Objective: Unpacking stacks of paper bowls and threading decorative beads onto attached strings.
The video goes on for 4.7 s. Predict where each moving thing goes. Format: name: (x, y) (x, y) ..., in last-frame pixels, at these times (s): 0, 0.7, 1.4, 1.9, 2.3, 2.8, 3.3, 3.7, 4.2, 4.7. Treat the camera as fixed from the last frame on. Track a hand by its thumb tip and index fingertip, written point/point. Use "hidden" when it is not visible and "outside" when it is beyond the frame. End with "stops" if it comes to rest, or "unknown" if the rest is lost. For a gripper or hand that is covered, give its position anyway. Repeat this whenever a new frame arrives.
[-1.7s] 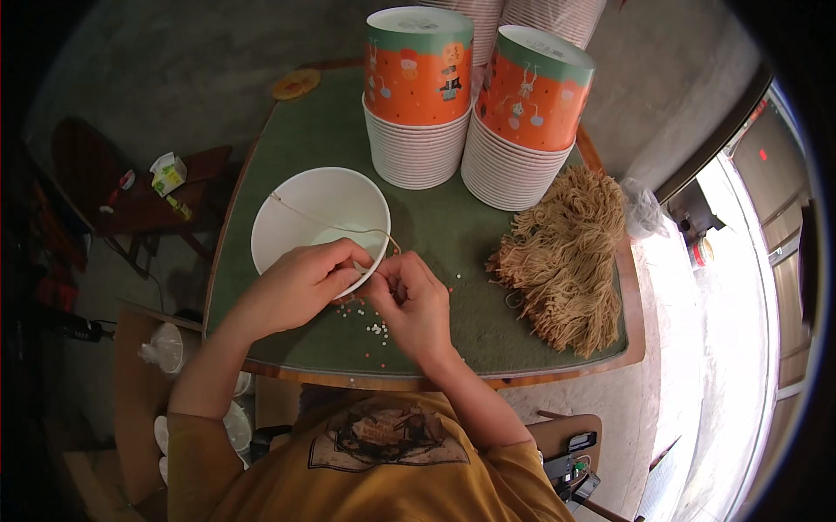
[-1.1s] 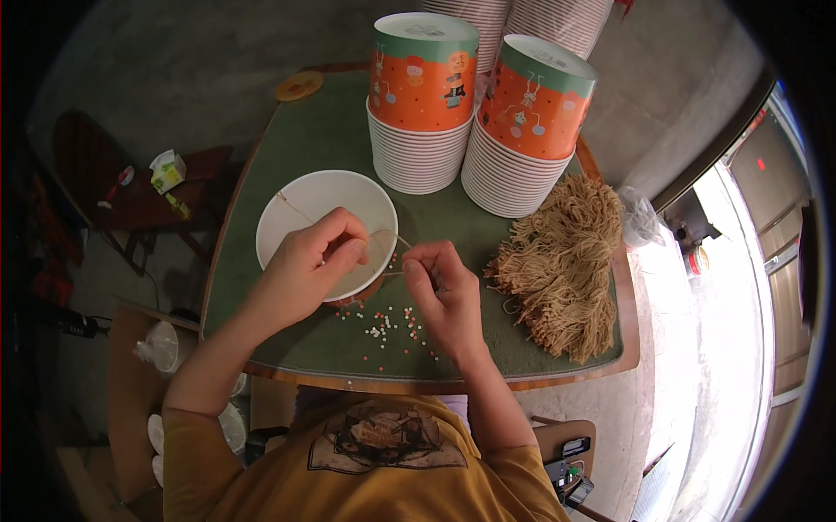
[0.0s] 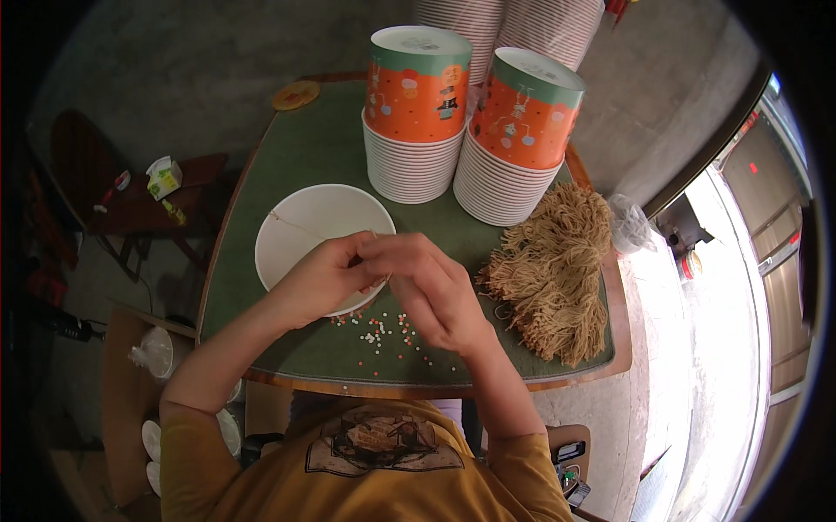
orange and green paper bowl: (324, 248) (326, 247) (327, 248) (329, 248) (324, 246) (328, 247) (329, 247) (327, 254) (336, 260) (341, 263)
tan twine string: (364, 253) (383, 256) (399, 258) (382, 273) (392, 271) (395, 275) (391, 278) (406, 251) (396, 244) (398, 259)
left hand: (382, 266)/(388, 268) (381, 263)/(387, 258) (388, 268)/(391, 272) (377, 264)/(386, 261) (376, 274)/(383, 257) (373, 281)/(390, 257) (370, 282)/(369, 272) (371, 290)/(366, 280) (374, 283)/(372, 275) (384, 293)/(385, 283)
right hand: (406, 278)/(384, 268) (404, 279)/(388, 276) (404, 280)/(408, 270) (389, 290)/(390, 274) (393, 283)/(403, 268) (390, 284)/(399, 274) (391, 286)/(400, 278) (402, 287)/(413, 273) (391, 297)/(398, 269) (399, 297)/(407, 290)

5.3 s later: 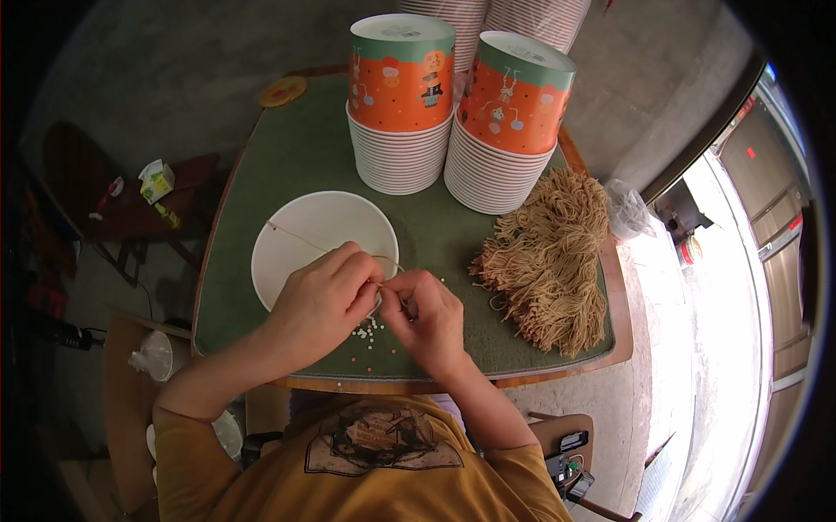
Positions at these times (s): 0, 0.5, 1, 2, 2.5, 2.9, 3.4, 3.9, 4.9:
orange and green paper bowl: (324, 258) (324, 259) (323, 259) (323, 258) (323, 257) (323, 257) (322, 255) (342, 225) (348, 218)
tan twine string: (381, 257) (381, 259) (384, 259) (387, 260) (389, 263) (388, 290) (384, 303) (372, 277) (324, 294)
left hand: (369, 287)/(368, 281) (372, 289)/(366, 279) (376, 289)/(373, 264) (381, 291)/(388, 249) (379, 293)/(386, 260) (372, 283)/(372, 277) (371, 289)/(373, 281) (311, 290)/(321, 280) (281, 271)/(284, 280)
right hand: (385, 297)/(395, 288) (383, 297)/(393, 289) (388, 285)/(392, 284) (392, 293)/(396, 282) (397, 286)/(404, 283) (393, 303)/(397, 298) (385, 323)/(391, 321) (380, 346)/(380, 339) (332, 368)/(326, 354)

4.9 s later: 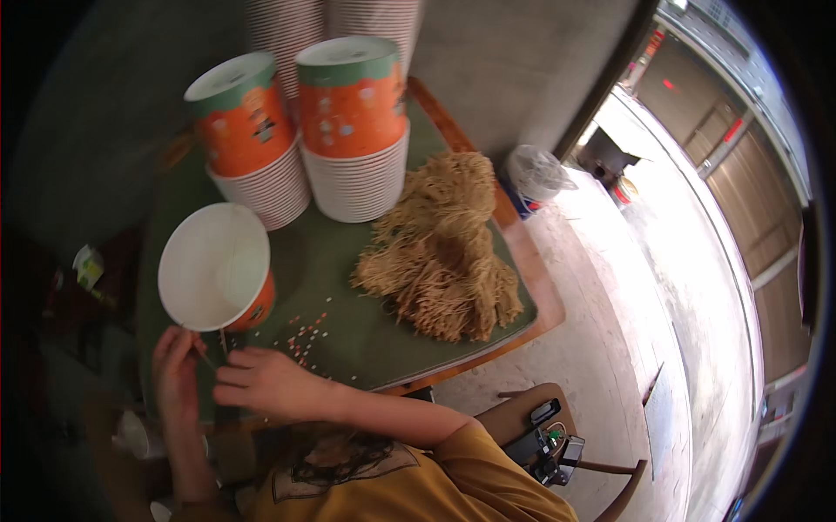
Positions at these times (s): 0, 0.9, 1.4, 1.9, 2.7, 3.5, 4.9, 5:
orange and green paper bowl: (218, 269) (176, 290) (179, 205) (171, 216) (172, 200) (165, 203) stops
orange and green paper bowl: (242, 117) (242, 117) (242, 117) (242, 117) (242, 117) (237, 116) (256, 259) (257, 259)
tan twine string: (223, 342) (182, 249) (218, 203) (210, 205) (192, 240) (171, 263) stops
left hand: (182, 331)/(187, 338) (130, 327)/(136, 315) (148, 237)/(132, 218) (138, 221)/(116, 200) (169, 203)/(143, 194) (242, 219)/(216, 178) (200, 300)/(203, 274) (202, 300)/(204, 277)
right hand: (243, 407)/(231, 396) (201, 258)/(207, 254) (222, 208)/(225, 216) (216, 206)/(218, 215) (210, 221)/(213, 216) (231, 99)/(237, 80) (306, 290)/(309, 288) (307, 292)/(310, 290)

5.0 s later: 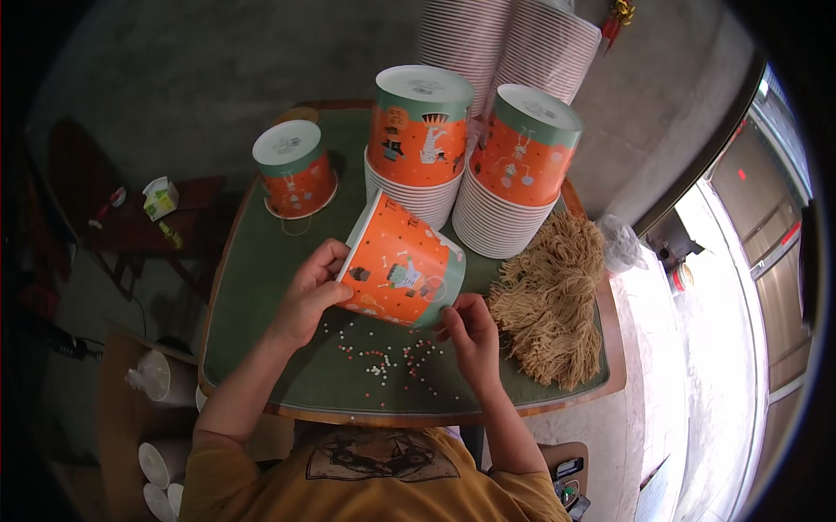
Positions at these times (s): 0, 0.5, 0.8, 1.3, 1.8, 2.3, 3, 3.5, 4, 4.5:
orange and green paper bowl: (400, 264) (396, 272) (391, 273) (366, 261) (370, 267) (374, 266) (354, 258) (343, 256) (347, 258) (354, 262)
tan twine string: hidden hidden hidden hidden hidden hidden (484, 322) (463, 311) (462, 312) (476, 323)
left hand: (346, 289)/(354, 266) (342, 296)/(354, 269) (346, 297)/(352, 278) (378, 318)/(381, 304) (391, 328)/(396, 312) (396, 329)/(403, 313) (362, 302)/(366, 280) (346, 302)/(357, 271) (357, 314)/(371, 281) (388, 308)/(387, 304)
right hand: (446, 310)/(447, 309) (446, 313)/(446, 315) (443, 313)/(443, 315) (392, 314)/(423, 302) (511, 306)/(503, 289) (534, 312)/(532, 298) (405, 347)/(407, 338) (379, 313)/(389, 310) (377, 308)/(389, 307) (399, 320)/(411, 315)

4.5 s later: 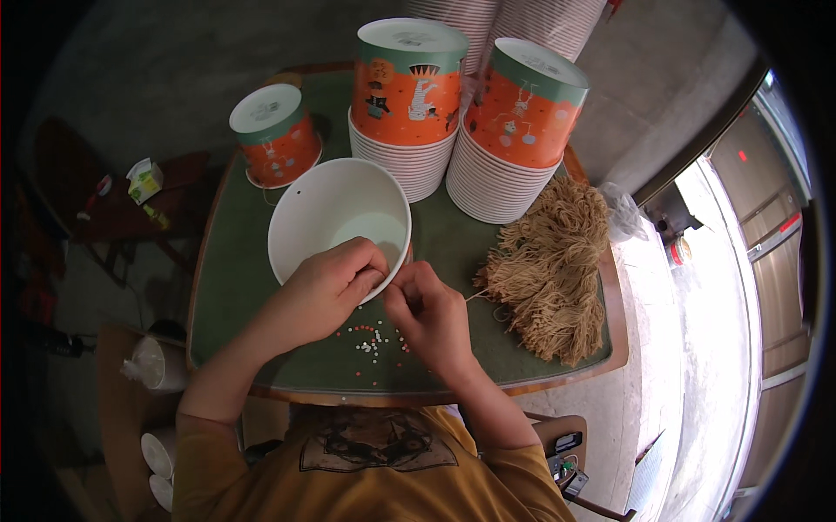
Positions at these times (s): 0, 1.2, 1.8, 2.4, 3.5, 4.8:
orange and green paper bowl: (340, 231) (363, 228) stops
tan twine string: (473, 296) (428, 261) (458, 296) (446, 240) (440, 270) (424, 265)
left hand: (376, 281)/(375, 276) (419, 261)/(420, 256) (430, 259)/(431, 264) (428, 256)/(429, 264) (407, 259)/(426, 237) (412, 266)/(413, 255)
right hand: (389, 294)/(402, 288) (426, 288)/(427, 270) (465, 225)/(455, 218) (446, 261)/(455, 254) (418, 269)/(436, 250) (419, 275)/(429, 269)

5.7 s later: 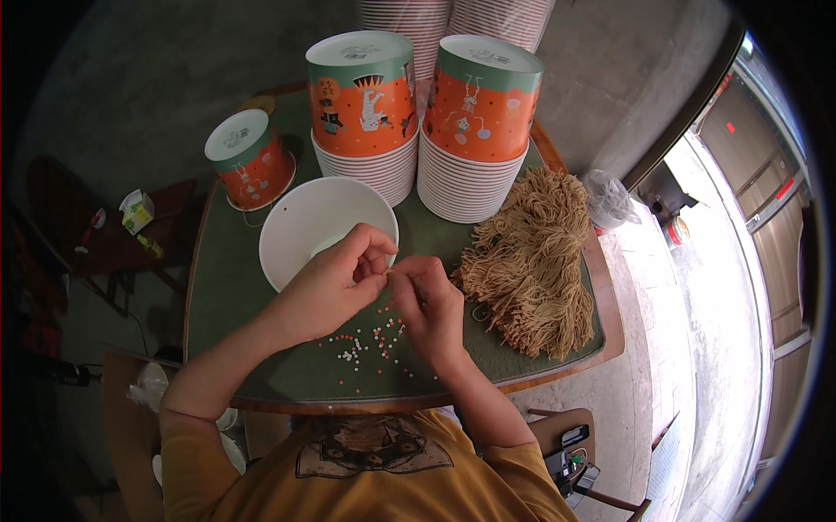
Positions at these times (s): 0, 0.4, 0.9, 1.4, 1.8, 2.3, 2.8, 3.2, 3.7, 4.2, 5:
orange and green paper bowl: (328, 241) (329, 242) (328, 241) (328, 240) (330, 239) (332, 238) (324, 228) (323, 230) (325, 226) (320, 224) (298, 249)
tan twine string: (389, 271) (387, 284) (390, 292) (391, 285) (385, 290) (385, 300) (345, 342) (335, 360) (321, 375) (322, 378) (361, 251)
left hand: (381, 279)/(387, 256) (378, 271)/(378, 265) (381, 273)/(382, 271) (383, 279)/(382, 274) (373, 277)/(375, 270) (372, 281)/(375, 272) (315, 288)/(322, 268) (320, 314)/(332, 315) (317, 283)/(330, 290) (318, 301)/(327, 301) (248, 251)/(245, 254)
right hand: (393, 281)/(401, 273) (395, 290)/(398, 290) (396, 302)/(398, 302) (389, 294)/(396, 290) (382, 305)/(394, 302) (392, 312)/(392, 311) (351, 361)/(341, 360) (336, 382)/(327, 387) (326, 399)/(322, 400) (327, 402)/(328, 388) (445, 249)/(426, 244)

